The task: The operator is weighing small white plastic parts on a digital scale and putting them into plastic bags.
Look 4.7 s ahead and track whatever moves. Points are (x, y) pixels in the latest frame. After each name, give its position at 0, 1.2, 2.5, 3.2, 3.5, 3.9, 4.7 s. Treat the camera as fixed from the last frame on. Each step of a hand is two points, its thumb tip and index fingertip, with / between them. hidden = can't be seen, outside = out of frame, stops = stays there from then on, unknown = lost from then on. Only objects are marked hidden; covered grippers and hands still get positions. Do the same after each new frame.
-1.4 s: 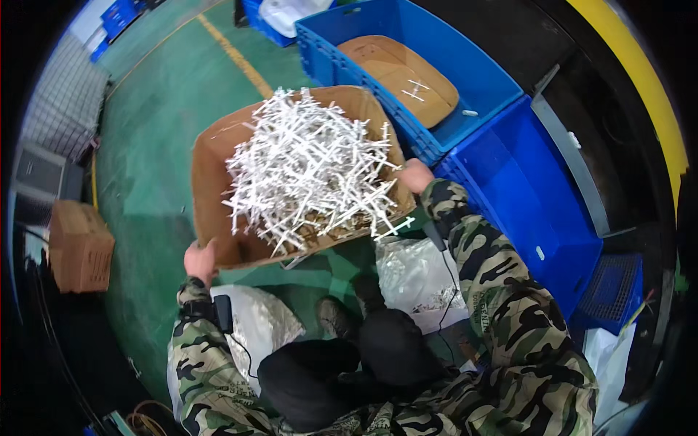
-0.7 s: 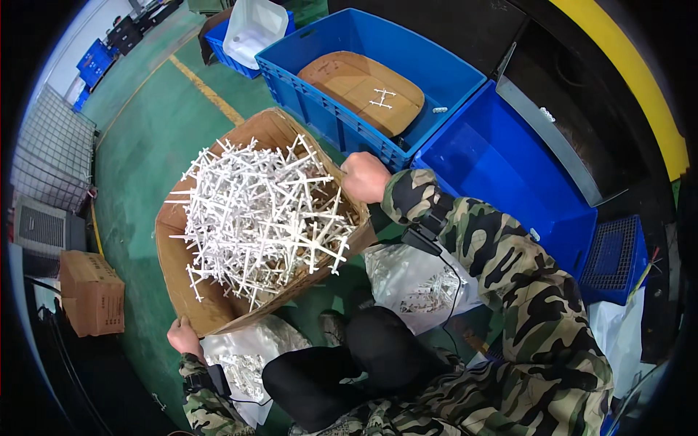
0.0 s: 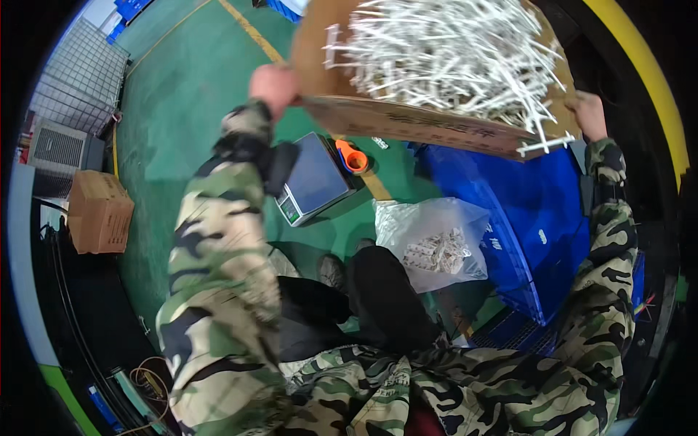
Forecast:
cardboard box of white plastic sprues: (436, 68) (458, 91) stops
digital scale: (311, 180) (311, 180) (308, 200) (301, 202) (303, 204) (299, 202) (299, 213)
left hand: (296, 87)/(294, 84) (241, 301)/(216, 302) (294, 220)/(286, 234) (283, 216)/(275, 226) (284, 216)/(275, 226) (283, 215)/(267, 222) (193, 328)/(196, 326)
right hand: (569, 106)/(565, 101) (414, 222)/(412, 225) (327, 175)/(335, 175) (326, 181)/(342, 190) (327, 180)/(346, 192) (327, 182)/(348, 182) (411, 278)/(413, 280)

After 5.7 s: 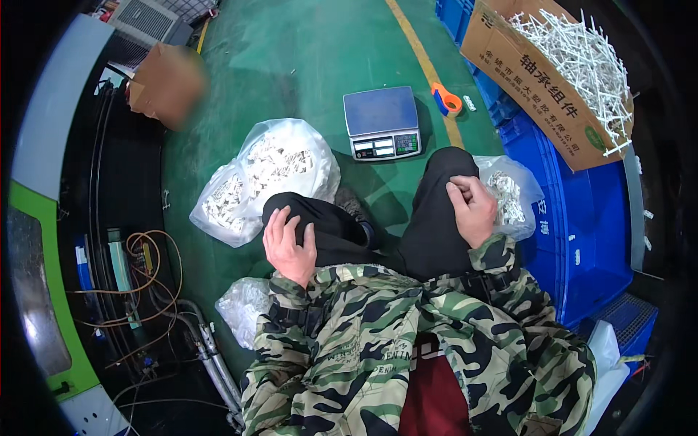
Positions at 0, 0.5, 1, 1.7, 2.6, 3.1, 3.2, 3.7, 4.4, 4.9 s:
large clear bag of white parts: (288, 163) (288, 163) (288, 163) (288, 163) (288, 163) (283, 167) (286, 167) (294, 173) (286, 139) (335, 80)
left hand: (309, 227)/(301, 218) (306, 227)/(300, 222) (305, 228)/(299, 222) (305, 228)/(299, 223) (303, 227)/(298, 223) (253, 218)/(259, 227) (259, 213)/(264, 228) (256, 206)/(263, 217) (237, 157)/(245, 171) (298, 94)/(310, 110)
right hand: (452, 185)/(455, 181) (454, 188)/(455, 185) (454, 187)/(455, 184) (457, 186)/(456, 183) (455, 186)/(456, 183) (378, 121)/(390, 119) (339, 131)/(359, 115) (328, 138)/(340, 139) (300, 110)/(306, 120) (350, 33)/(358, 47)

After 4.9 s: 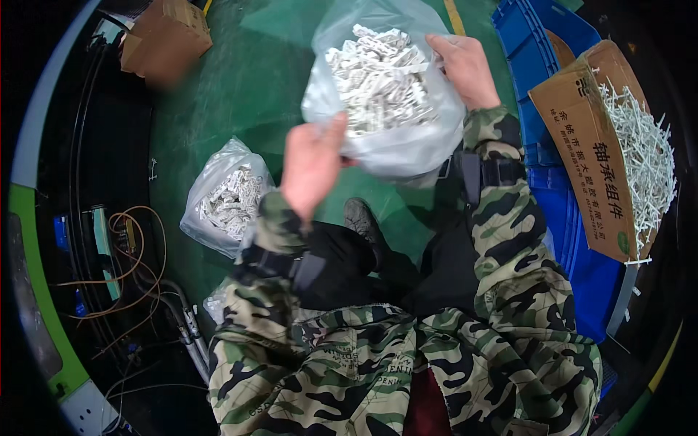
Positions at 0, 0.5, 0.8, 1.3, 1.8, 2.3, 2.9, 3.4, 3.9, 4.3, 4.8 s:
large clear bag of white parts: (384, 89) (413, 101) (428, 96) stops
handful of white plastic parts: hidden hidden hidden hidden hidden hidden hidden hidden (520, 238) (528, 249) (564, 261)
left hand: (344, 116)/(354, 138) (455, 149)/(444, 162) (362, 164)/(355, 162) (307, 220)/(296, 228) (298, 218)/(289, 227) (292, 215)/(285, 225) (289, 215)/(280, 222) stops
right hand: (428, 40)/(430, 60) (444, 58)/(451, 64) (470, 54)/(475, 54) (516, 202)/(510, 206) (519, 244)/(515, 245) (501, 241)/(513, 227) (490, 242)/(516, 221) (509, 231)/(515, 221) (513, 247)/(530, 235) (516, 262)/(522, 249) (549, 275)/(550, 258)

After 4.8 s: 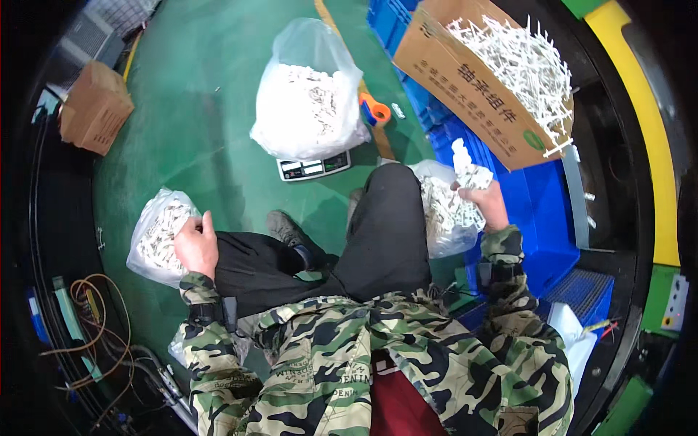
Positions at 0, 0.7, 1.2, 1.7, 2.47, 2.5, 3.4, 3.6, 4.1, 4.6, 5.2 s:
handful of white plastic parts: (471, 174) (312, 74) hidden hidden hidden hidden hidden hidden hidden hidden hidden
handful of white plastic parts: hidden hidden hidden hidden hidden hidden (441, 187) (446, 213) (459, 178) (337, 54) hidden
right hand: (462, 192)/(457, 179) (319, 65)/(346, 42) (442, 148)/(440, 150) (435, 202)/(441, 198) (433, 191)/(437, 188) (434, 190)/(437, 187) (433, 196)/(436, 190) (448, 200)/(444, 200) (464, 163)/(459, 167) (332, 44)/(343, 56) (395, 113)/(394, 122)

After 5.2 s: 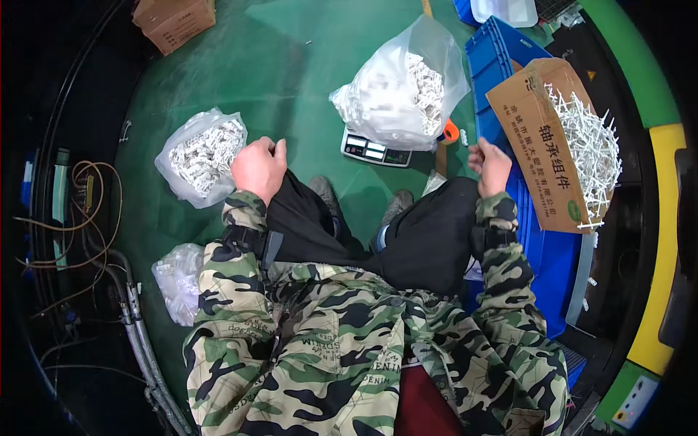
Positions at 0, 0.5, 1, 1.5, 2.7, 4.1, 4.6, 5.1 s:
right hand: (480, 138)/(475, 146) (476, 146)/(472, 153) (477, 145)/(472, 153) (477, 145)/(473, 152) (478, 238)/(475, 241) (473, 240)/(474, 241) (471, 245)/(472, 243) (460, 242)/(464, 235)

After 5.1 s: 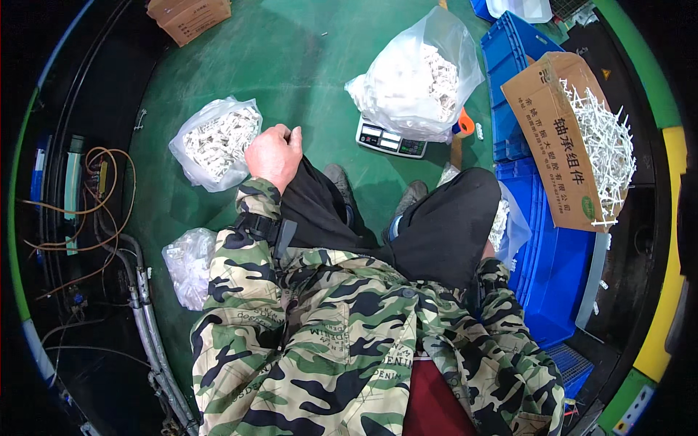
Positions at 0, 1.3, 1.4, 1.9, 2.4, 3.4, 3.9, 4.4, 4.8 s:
left hand: (298, 131)/(287, 142) (293, 133)/(281, 146) (294, 133)/(282, 145) (295, 133)/(284, 143) (296, 133)/(283, 142) (296, 134)/(284, 144) (411, 108)/(388, 127) (409, 122)/(392, 134) (408, 121)/(414, 131)
right hand: (474, 235)/(477, 228) (479, 126)/(475, 128) (489, 131)/(485, 133) (484, 133)/(480, 137) (486, 134)/(482, 138) (486, 135)/(482, 138) (476, 83)/(503, 88) (485, 74)/(490, 84) (490, 62)/(487, 72)

